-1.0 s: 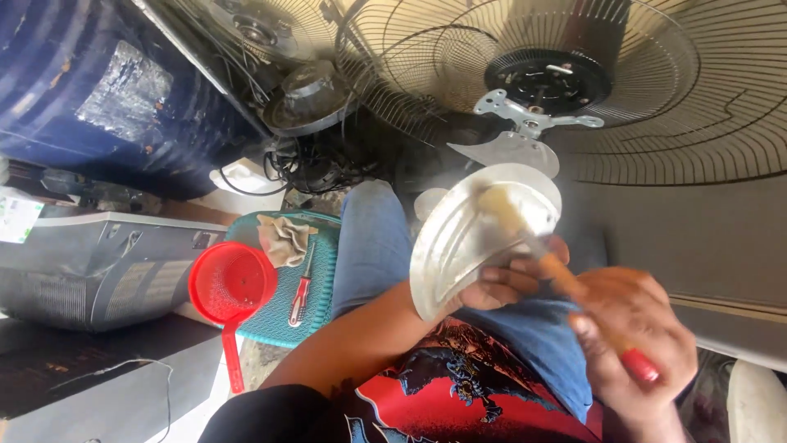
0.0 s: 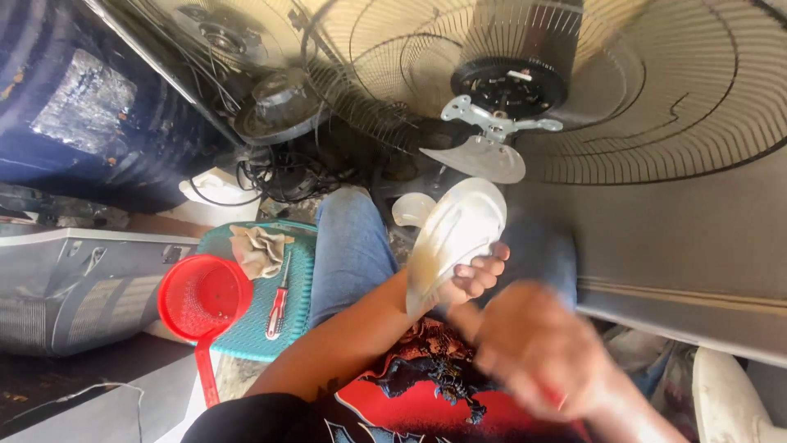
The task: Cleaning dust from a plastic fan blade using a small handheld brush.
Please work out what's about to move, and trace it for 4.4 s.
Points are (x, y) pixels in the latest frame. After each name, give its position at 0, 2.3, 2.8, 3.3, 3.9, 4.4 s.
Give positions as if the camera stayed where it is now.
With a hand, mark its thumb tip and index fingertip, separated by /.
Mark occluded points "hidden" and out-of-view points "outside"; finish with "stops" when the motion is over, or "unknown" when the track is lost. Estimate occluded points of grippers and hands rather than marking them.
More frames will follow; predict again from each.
white curved fan blade: (453, 239) (422, 220) (415, 224) (419, 223) (430, 234) (484, 308)
small brush with orange and red handle: (482, 335) (468, 278) (482, 271) (417, 335) (546, 274) (467, 305)
left hand: (470, 215)/(502, 254) (456, 216)/(467, 230) (446, 209)/(463, 225) (455, 216)/(466, 226) (401, 178)/(424, 204) (459, 305)/(440, 288)
right hand: (493, 360)/(493, 365) (481, 299)/(495, 293) (509, 349)/(507, 348) (432, 369)/(431, 356) (574, 291)/(569, 271) (486, 277)/(458, 306)

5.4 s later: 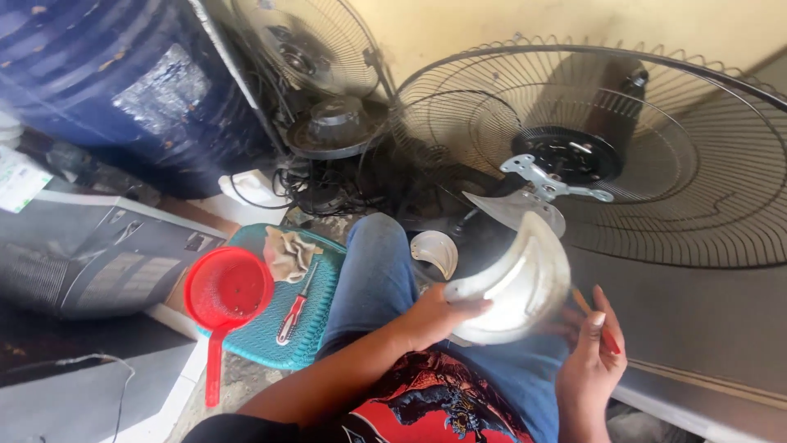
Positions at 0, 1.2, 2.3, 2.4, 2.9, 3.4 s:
white curved fan blade: (519, 289) (498, 267) (497, 270) (496, 268) (488, 278) (487, 280)
small brush with orange and red handle: (588, 313) (557, 308) (581, 286) (579, 286) (577, 296) (555, 303)
left hand: (489, 304)/(494, 302) (474, 296)/(477, 292) (473, 301)/(473, 295) (473, 299)/(473, 294) (466, 302)/(456, 302) (468, 298)/(456, 300)
right hand: (602, 315)/(600, 291) (575, 313)/(569, 305) (585, 291)/(584, 286) (583, 292)/(579, 288) (578, 297)/(576, 293) (557, 311)/(559, 301)

